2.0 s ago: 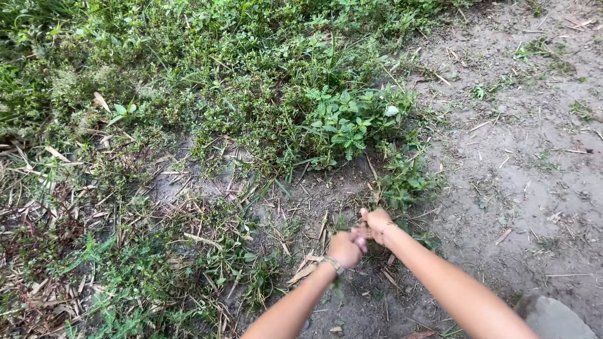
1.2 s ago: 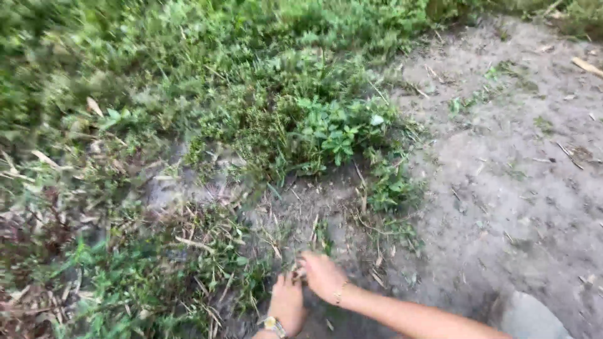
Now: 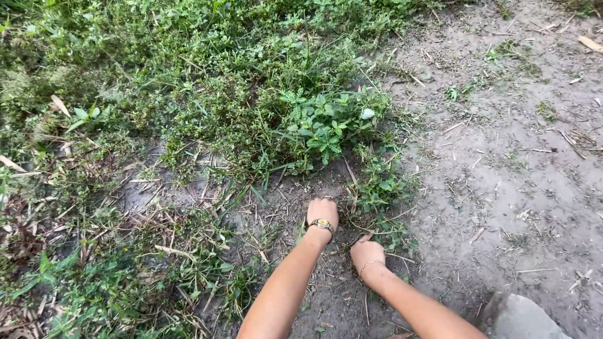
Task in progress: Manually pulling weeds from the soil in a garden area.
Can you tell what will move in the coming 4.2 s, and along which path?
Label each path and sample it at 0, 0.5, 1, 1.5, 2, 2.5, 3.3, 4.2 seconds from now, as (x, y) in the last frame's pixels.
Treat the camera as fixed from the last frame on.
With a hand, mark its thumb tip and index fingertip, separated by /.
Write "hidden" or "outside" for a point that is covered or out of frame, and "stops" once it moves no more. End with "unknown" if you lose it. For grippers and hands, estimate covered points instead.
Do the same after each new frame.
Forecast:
left hand: (330, 208)/(330, 213) (344, 233)/(335, 237) (294, 276)/(291, 259) (347, 263)/(340, 254) (353, 284)/(338, 259) (352, 287)/(336, 261) (351, 270)/(336, 253) (346, 290)/(351, 266)
right hand: (366, 252)/(367, 234) (365, 252)/(365, 238) (255, 269)/(245, 242) (360, 247)/(340, 226) (361, 229)/(359, 222) (374, 230)/(371, 234) (375, 236)/(374, 241) (337, 198)/(342, 212)

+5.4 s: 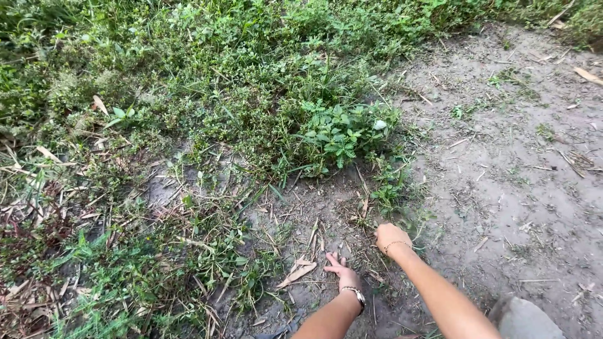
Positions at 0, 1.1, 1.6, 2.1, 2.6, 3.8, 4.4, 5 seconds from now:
small leafy weed sprig: (413, 231) (417, 252) (421, 206) (390, 196) (390, 196) hidden hidden hidden
left hand: (357, 299)/(340, 273) (356, 279)/(343, 274) (369, 276)/(356, 276) (354, 217)/(356, 210) (348, 222)/(340, 224) (353, 215)/(353, 211) (354, 225)/(351, 218) (317, 235)/(317, 239)
right hand: (375, 237)/(379, 242) (376, 237)/(375, 247) (402, 221)/(386, 207) (398, 239)/(397, 223) (364, 269)/(374, 224) (362, 267)/(373, 223) (362, 268)/(371, 224) (367, 269)/(372, 228)

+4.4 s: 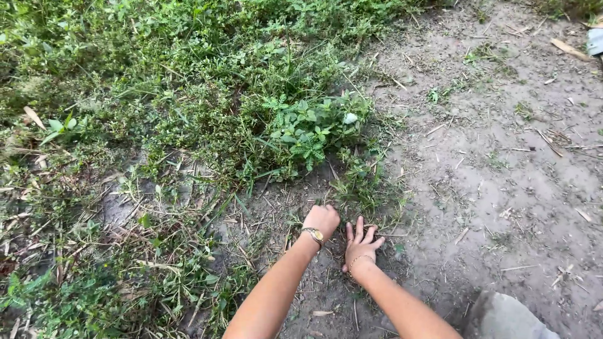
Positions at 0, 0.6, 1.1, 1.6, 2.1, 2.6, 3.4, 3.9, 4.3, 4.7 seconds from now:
left hand: (331, 226)/(327, 219) (290, 243)/(291, 247) (313, 230)/(315, 229) (314, 212)/(314, 202) (322, 208)/(322, 209) (331, 218)/(334, 208) (309, 233)/(309, 235) (306, 233)/(285, 228) (266, 238)/(265, 243) (296, 230)/(292, 233)

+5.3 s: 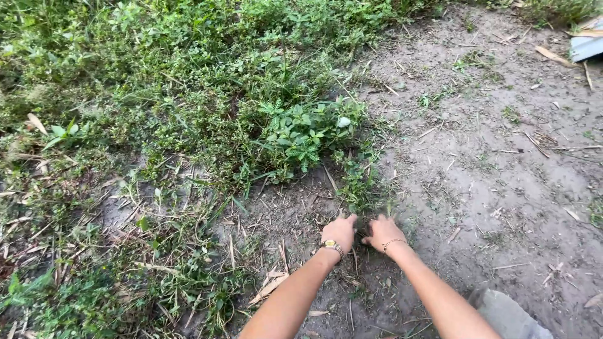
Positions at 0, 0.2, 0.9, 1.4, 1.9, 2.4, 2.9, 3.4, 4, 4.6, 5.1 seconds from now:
thin-stemmed green weed: (389, 207) (389, 207) (385, 233) (393, 219) (393, 207) (382, 187) (379, 203) (374, 291) (351, 331) hidden hidden
left hand: (354, 231)/(354, 223) (359, 229)/(359, 228) (345, 214)/(345, 215) (341, 215)/(339, 211) (346, 235)/(341, 238) (348, 237)/(342, 245) (348, 239)/(343, 243) (354, 242)/(358, 242) (339, 282)/(345, 282) (174, 285)/(169, 271) (368, 291)/(388, 280)
right hand: (363, 241)/(371, 230) (360, 237)/(367, 229) (357, 243)/(357, 244) (364, 240)/(366, 240) (363, 229)/(363, 227) (361, 224)/(360, 217) (357, 228)/(365, 228) (357, 257)/(353, 262) (339, 282)/(337, 294) (371, 245)/(387, 257) (369, 219)/(370, 233)

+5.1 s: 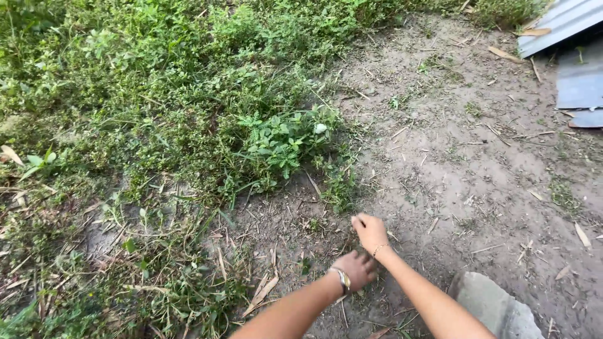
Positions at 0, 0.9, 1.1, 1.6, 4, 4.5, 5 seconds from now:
left hand: (360, 287)/(377, 275) (282, 256)/(268, 270) (310, 292)/(335, 272) (183, 311)/(186, 293) unknown
right hand: (353, 218)/(356, 232) (354, 227)/(352, 234) (367, 248)/(363, 232) (263, 308)/(258, 293) unknown

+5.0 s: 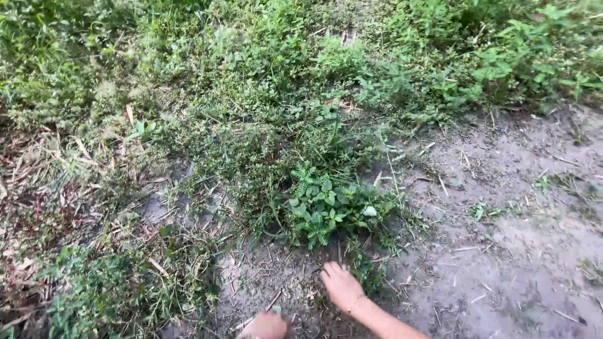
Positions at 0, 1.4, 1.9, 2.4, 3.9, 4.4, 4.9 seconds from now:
broad-leaved weed with a pale leaf: (362, 209) (366, 206) (381, 227) (386, 248) (394, 251) (371, 277) (344, 252)
left hand: (284, 337)/(284, 326) (337, 281)/(312, 246) (332, 282)/(311, 247) (334, 286)/(312, 246) (286, 287)/(278, 269) (296, 278)/(279, 268) (313, 291)/(272, 274)
right hand: (335, 287)/(322, 274) (345, 244)/(339, 231) (350, 235)/(350, 237) (345, 245)/(345, 259) (354, 251)/(355, 254) (312, 282)/(322, 279) (299, 261)/(286, 257)

